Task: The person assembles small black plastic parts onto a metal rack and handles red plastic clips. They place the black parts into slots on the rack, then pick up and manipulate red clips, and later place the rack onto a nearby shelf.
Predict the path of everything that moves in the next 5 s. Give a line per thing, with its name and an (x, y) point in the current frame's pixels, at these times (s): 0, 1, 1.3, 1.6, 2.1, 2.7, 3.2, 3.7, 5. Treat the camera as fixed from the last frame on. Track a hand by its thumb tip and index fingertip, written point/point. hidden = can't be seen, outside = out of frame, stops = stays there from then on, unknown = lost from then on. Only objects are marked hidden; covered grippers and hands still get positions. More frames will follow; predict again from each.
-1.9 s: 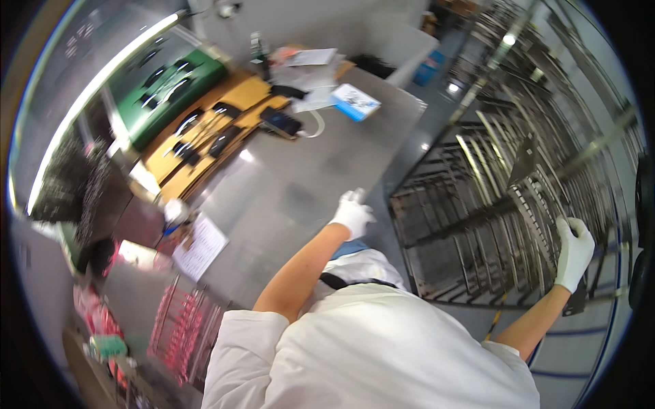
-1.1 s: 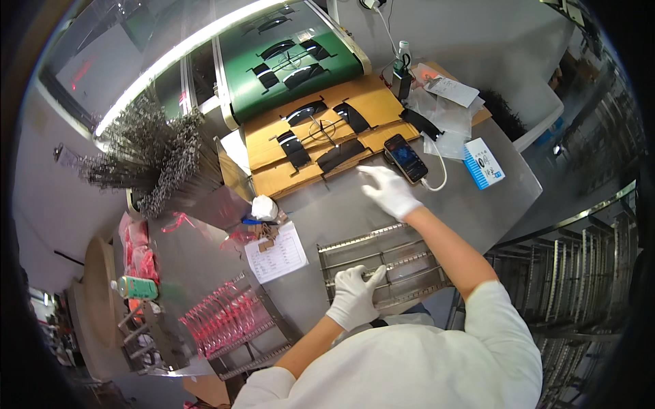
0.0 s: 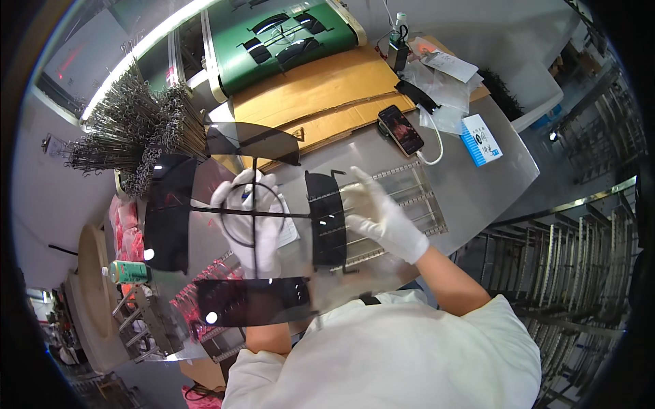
black cross-and-ring plastic sprue: (254, 213) (205, 261) (205, 264) (210, 267) (261, 276) (223, 278) (232, 280) (270, 317) (291, 323)
black visor lens: (327, 220) (331, 214) (330, 217) (331, 218) (326, 224) (318, 235) stops
black visor lens: (254, 142) (200, 202) (201, 210) (207, 215) (306, 218) (339, 213) (326, 228) (322, 221) (322, 221)
black visor lens: (169, 213) (121, 234) (122, 241) (126, 242) (181, 219) (181, 204) (185, 209) (294, 267) (328, 217)
black visor lens: (252, 302) (175, 343) (180, 347) (182, 347) (191, 324) (149, 313) (160, 322) (196, 266) (284, 291)
left hand: (246, 198)/(247, 178) (204, 283)/(175, 224) (188, 271)/(171, 230) (186, 279)/(183, 232) (228, 263)/(263, 244) (189, 298)/(223, 232) (201, 297)/(231, 235) (203, 303)/(295, 289) (308, 312)/(314, 307)
right hand: (350, 220)/(345, 179) (330, 212)/(324, 207) (323, 221)/(323, 222) (323, 232)/(324, 222) (294, 250)/(298, 176) (334, 209)/(327, 212) (314, 224)/(326, 192) (318, 279)/(306, 280) (322, 300)/(282, 260)

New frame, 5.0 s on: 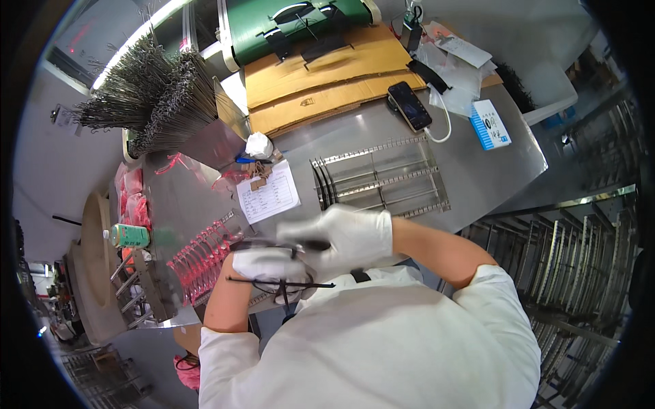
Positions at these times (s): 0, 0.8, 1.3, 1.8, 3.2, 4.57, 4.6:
black visor lens: (276, 245) (337, 161) (332, 179) stops
slotted metal rack of pink lenses: (213, 268) (213, 268) (213, 268) (213, 268) (213, 268) (226, 261) (226, 260)
pink plastic sprue: hidden hidden hidden hidden (239, 263) (255, 189) (256, 189)
pink safety glasses lens: hidden hidden hidden hidden (276, 228) (291, 216) (292, 216)
pink safety glasses lens: hidden hidden hidden hidden (196, 274) (224, 183) (225, 183)
left hand: (300, 273)/(307, 270) (363, 211)/(366, 177) (196, 174)/(187, 172) (194, 137)/(193, 133) (218, 293)/(222, 290) (278, 273)/(271, 269) (278, 272)/(270, 268)
right hand: (315, 260)/(278, 214) (352, 185)/(349, 181) (339, 192)/(361, 161) (366, 160)/(377, 134) (259, 261)/(248, 248) (291, 186)/(274, 201) (291, 186)/(274, 201)

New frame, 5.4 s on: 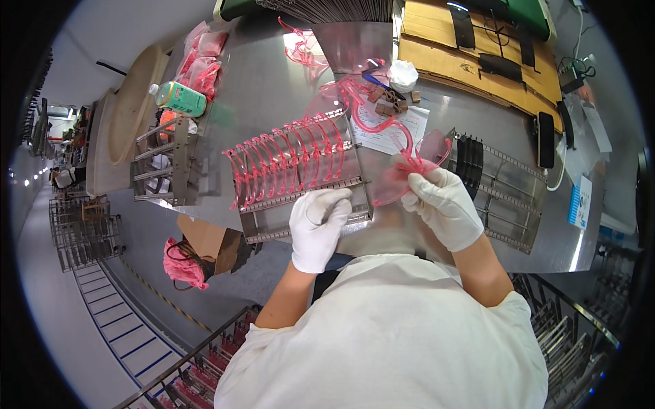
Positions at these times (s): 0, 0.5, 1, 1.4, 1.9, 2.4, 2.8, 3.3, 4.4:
pink plastic sprue: (389, 125) (331, 212) (260, 197) (254, 195) (287, 205) (287, 205) (149, 188) hidden hidden
pink safety glasses lens: (411, 167) (385, 208) (373, 191) (360, 139) (357, 137) (355, 147) stops
pink safety glasses lens: (346, 92) (276, 221) (226, 204) (265, 177) (287, 183) (323, 232) (307, 229) (266, 241) (249, 233)
left hand: (341, 203)/(344, 195) (337, 221)/(340, 220) (272, 202)/(285, 205) (257, 204)/(274, 206) (294, 217)/(299, 217) (280, 212)/(296, 217) (147, 200)/(134, 188) (149, 188)/(145, 180) (199, 139)/(193, 127)
right hand: (414, 174)/(396, 160) (386, 205)/(366, 186) (353, 183)/(347, 161) (350, 130)/(356, 119) (347, 134)/(357, 112) (326, 230)/(294, 210) (312, 225)/(304, 194) (268, 242)/(261, 225) (261, 237)/(264, 228)

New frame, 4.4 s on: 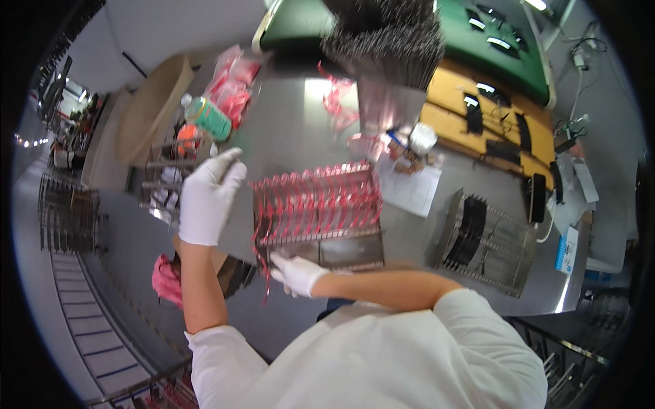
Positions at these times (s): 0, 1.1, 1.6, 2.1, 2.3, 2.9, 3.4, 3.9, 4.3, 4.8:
slotted metal rack of pink lenses: (319, 220) (324, 230) (330, 237) (322, 242) (322, 243) (324, 241) (330, 238) (341, 234) stops
pink safety glasses lens: (263, 266) (282, 294) stops
thin metal rod: hidden hidden (205, 240) (261, 233) (269, 235) (274, 231) (265, 234) (297, 229) (324, 221) (329, 222)
right hand: (274, 272)/(276, 263) (347, 284)/(352, 277) (364, 287)/(360, 277) (289, 235)/(270, 225) (296, 237)/(277, 227) (299, 234)/(278, 227) (323, 224)/(300, 217) (371, 200)/(349, 179) (363, 205)/(344, 175) (368, 211)/(350, 172)

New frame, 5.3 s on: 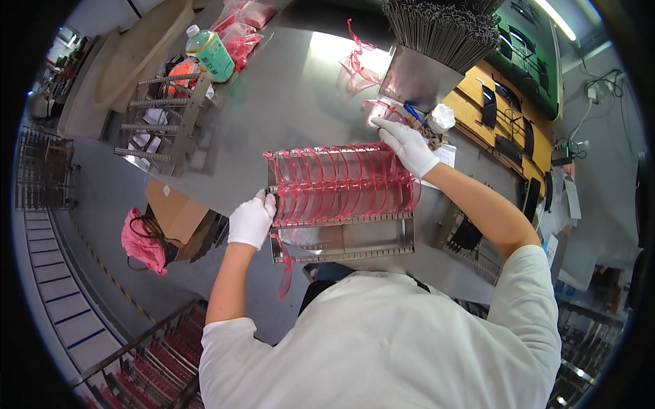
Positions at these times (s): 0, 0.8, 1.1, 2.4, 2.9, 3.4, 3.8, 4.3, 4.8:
slotted metal rack of pink lenses: (343, 201) (326, 191) stops
thin metal rod: (343, 185) (328, 167) stops
pink plastic sprue: (357, 58) (341, 49) (314, 192) (412, 288) (411, 288) (409, 253) (404, 253) (402, 246) (405, 245)
pink safety glasses lens: (361, 78) (348, 60) (369, 188) (449, 269) (447, 267) (439, 281) (438, 278) (426, 276) (425, 275)
pink safety glasses lens: (356, 38) (325, 30) (248, 168) (385, 271) (382, 271) (375, 255) (369, 250) (376, 235) (381, 232)
left hand: (269, 195)/(263, 199) (256, 192)/(254, 195) (220, 189)/(248, 185) (380, 288)/(380, 284) (382, 278)/(372, 274) (364, 234)/(365, 262) (355, 227)/(361, 257) (345, 236)/(349, 254) (345, 235)/(349, 250)
right hand: (382, 136)/(375, 122) (342, 60)/(345, 53) (362, 196)/(331, 175) (441, 292)/(415, 277) (442, 286)/(415, 276) (431, 253)/(413, 257) (429, 254)/(402, 263) (424, 251)/(406, 255) (426, 250)/(408, 254)

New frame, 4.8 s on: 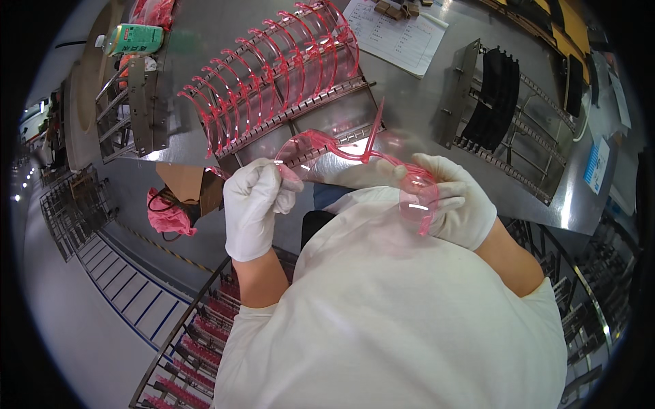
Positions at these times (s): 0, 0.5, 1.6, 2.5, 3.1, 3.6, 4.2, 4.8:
pink plastic sprue: (365, 157) (361, 156) (265, 192) (149, 227) (162, 234) (160, 237) (171, 248) (158, 226)
pink safety glasses lens: (419, 196) (413, 201) (345, 200) (282, 167) (255, 185) (260, 182) (250, 185) (250, 185)
pink safety glasses lens: (298, 153) (296, 146) (208, 219) (137, 227) (153, 217) (153, 211) (162, 220) (276, 178)
left hand: (268, 165)/(291, 179) (258, 173)/(279, 184) (275, 198)/(287, 188) (153, 224)/(175, 220) (161, 233)/(181, 227) (161, 237)/(177, 228) (180, 254)/(196, 247) (160, 229)/(178, 222)
right hand: (420, 156)/(387, 166) (429, 151)/(392, 169) (346, 198)/(305, 168) (278, 179)/(264, 156) (254, 187)/(248, 170) (258, 183)/(258, 172) (249, 179)/(261, 156) (269, 180)/(255, 155)

